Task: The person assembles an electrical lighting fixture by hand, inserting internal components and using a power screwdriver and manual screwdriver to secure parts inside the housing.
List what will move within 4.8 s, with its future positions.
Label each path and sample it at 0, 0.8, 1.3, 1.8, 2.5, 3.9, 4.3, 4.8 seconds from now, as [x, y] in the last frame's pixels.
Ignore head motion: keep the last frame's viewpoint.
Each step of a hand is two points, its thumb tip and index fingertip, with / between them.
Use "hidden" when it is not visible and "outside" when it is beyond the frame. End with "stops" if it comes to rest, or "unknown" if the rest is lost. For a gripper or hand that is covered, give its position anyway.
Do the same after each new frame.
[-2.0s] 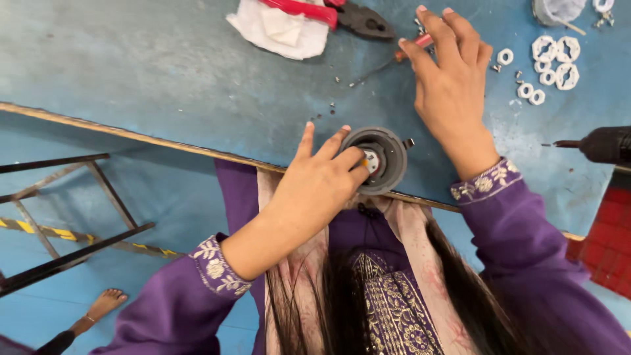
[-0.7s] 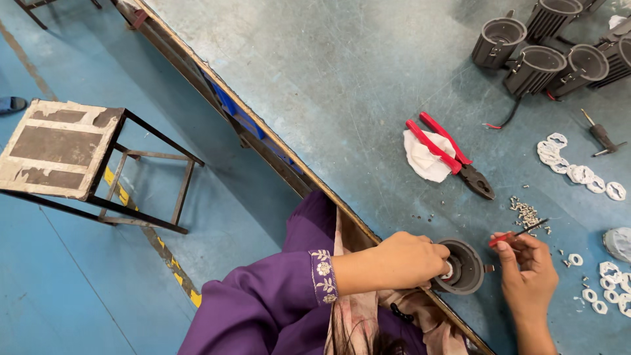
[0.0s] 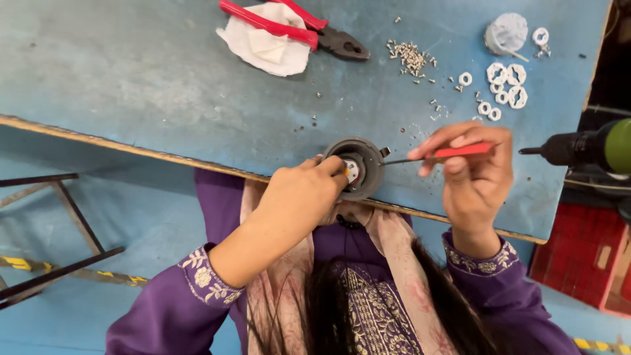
red-handled screwdriver: [438, 155] [378, 150] [403, 141] [378, 152] [372, 171] [390, 154] [386, 154] [393, 188]
grey round light housing: [354, 169] [354, 171] [353, 167] [355, 167] [356, 172] [356, 180] stops
left hand: [335, 193]/[343, 179] [332, 195]/[332, 184] [327, 189]/[337, 171] [326, 184]/[334, 177] [335, 199]/[341, 183] [335, 198]/[337, 189] stops
right hand: [454, 159]/[464, 143] [376, 152]/[388, 139] [414, 144]/[436, 119] [380, 159]/[398, 131] [352, 178]/[371, 161] [378, 160]/[406, 132] [373, 161]/[398, 133] [373, 179]/[378, 171]

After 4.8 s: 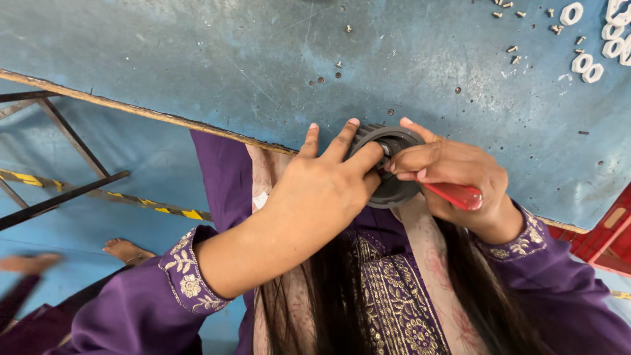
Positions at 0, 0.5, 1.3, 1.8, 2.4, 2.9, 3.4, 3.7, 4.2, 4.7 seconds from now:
red-handled screwdriver: [439, 187] [436, 168] [459, 164] [469, 159] [452, 49] [452, 49] [452, 49] [452, 49] [451, 55] [518, 147]
left hand: [359, 188]/[363, 175] [363, 186]/[361, 170] [357, 186]/[360, 169] [364, 189]/[355, 187] [360, 187]/[360, 177] [365, 188]/[366, 168] [362, 187]/[358, 171] [360, 187]/[362, 168] [366, 189]/[363, 171] [360, 179]/[363, 162]
right hand: [411, 164]/[423, 166] [414, 157]/[428, 151] [429, 147]/[464, 143] [452, 138]/[482, 134] [393, 216]/[406, 175] [402, 173]/[388, 153] [404, 176]/[396, 151] [474, 137]/[466, 109] [449, 75]/outside [513, 150]/[537, 132]

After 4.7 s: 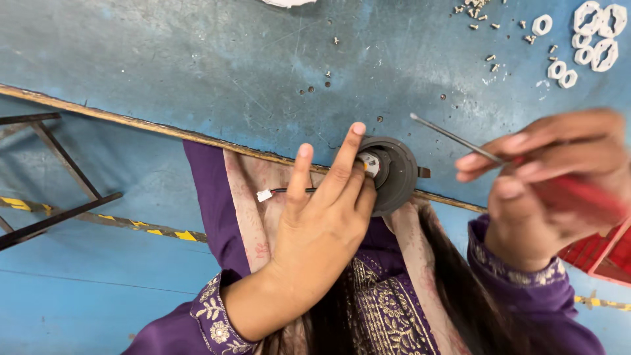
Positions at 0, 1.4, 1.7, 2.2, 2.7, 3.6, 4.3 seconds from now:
red-handled screwdriver: [513, 166] [429, 200] [433, 199] [442, 181] [446, 187] [505, 108] [472, 81]
left hand: [358, 194]/[360, 177] [365, 204]/[368, 193] [364, 206]/[364, 194] [362, 205]/[358, 197] [359, 207]/[359, 190] [360, 199]/[368, 172] [361, 198]/[369, 175]
right hand: [507, 167]/[529, 152] [411, 188]/[419, 201] [418, 187]/[464, 195] [436, 177]/[483, 189] [422, 189]/[481, 192] [497, 114]/[557, 98] [470, 79]/[499, 70]

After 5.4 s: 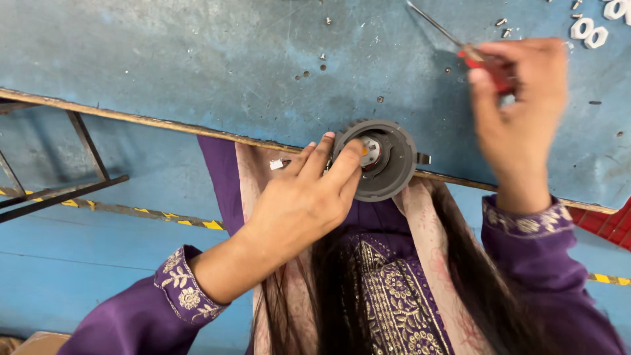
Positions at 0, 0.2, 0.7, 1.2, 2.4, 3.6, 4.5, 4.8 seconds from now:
red-handled screwdriver: [467, 53] [521, 116] [424, 193] [395, 162] [405, 134] [537, 78] [526, 93] [526, 93]
grey round light housing: [376, 160] [373, 161] [375, 164] [369, 161] [364, 155] [378, 161] [365, 159] [362, 159]
small silver screw: hidden hidden hidden hidden hidden hidden [347, 23] [426, 150]
left hand: [341, 182]/[350, 152] [338, 178]/[347, 153] [336, 173]/[338, 164] [337, 175]/[329, 169] [337, 181]/[340, 171] [337, 190]/[347, 174] [333, 185]/[337, 170] [342, 196]/[342, 162]
right hand: [479, 77]/[492, 65] [584, 119]/[575, 98] [415, 190]/[443, 168] [412, 151]/[430, 132] [404, 132]/[421, 113] [481, 67]/[492, 45] [357, 26]/[368, 25] [428, 158]/[435, 157]

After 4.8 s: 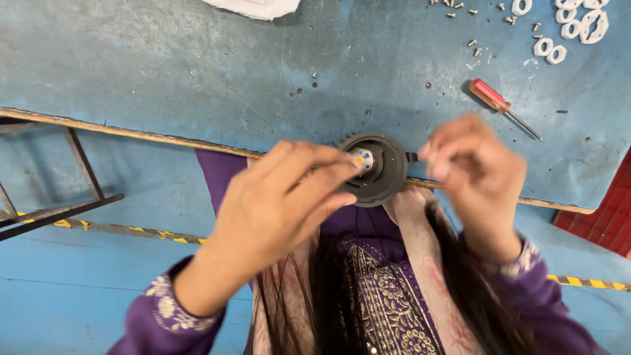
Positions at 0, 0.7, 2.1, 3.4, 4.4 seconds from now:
grey round light housing: [372, 169] [372, 169] [372, 152] [373, 147] [362, 142]
green and black power screwdriver: hidden hidden hidden outside [524, 147]
small silver screw: [426, 158] [387, 231] hidden hidden hidden
left hand: [352, 202]/[352, 169] [376, 247]/[380, 229] [353, 165]/[351, 161] [340, 158]/[350, 146] [339, 148]/[334, 145]
right hand: [429, 165]/[434, 164] [392, 230]/[386, 229] [356, 173]/[396, 117] [617, 39]/outside outside/[580, 77]

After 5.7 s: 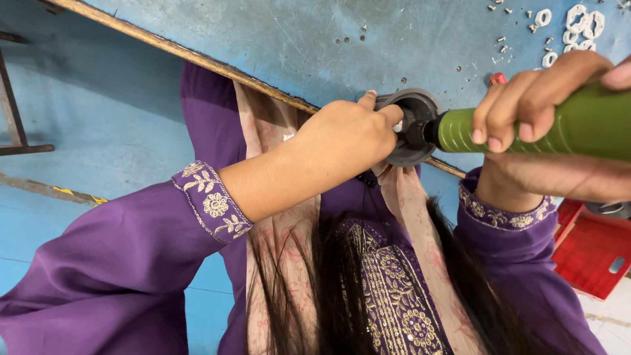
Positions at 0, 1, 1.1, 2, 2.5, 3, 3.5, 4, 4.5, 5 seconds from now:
green and black power screwdriver: [537, 128] [530, 123] [528, 121] [520, 127] [519, 133] [518, 133] [525, 133] [528, 135] [523, 141] [519, 146]
right hand: outside/[582, 88] [607, 123]/[561, 106] [617, 120]/[579, 87] outside/[578, 91] outside/[572, 82] outside/[575, 87] [600, 151]/[541, 130] outside/[563, 97] [608, 186]/[530, 118] [624, 218]/[532, 112]

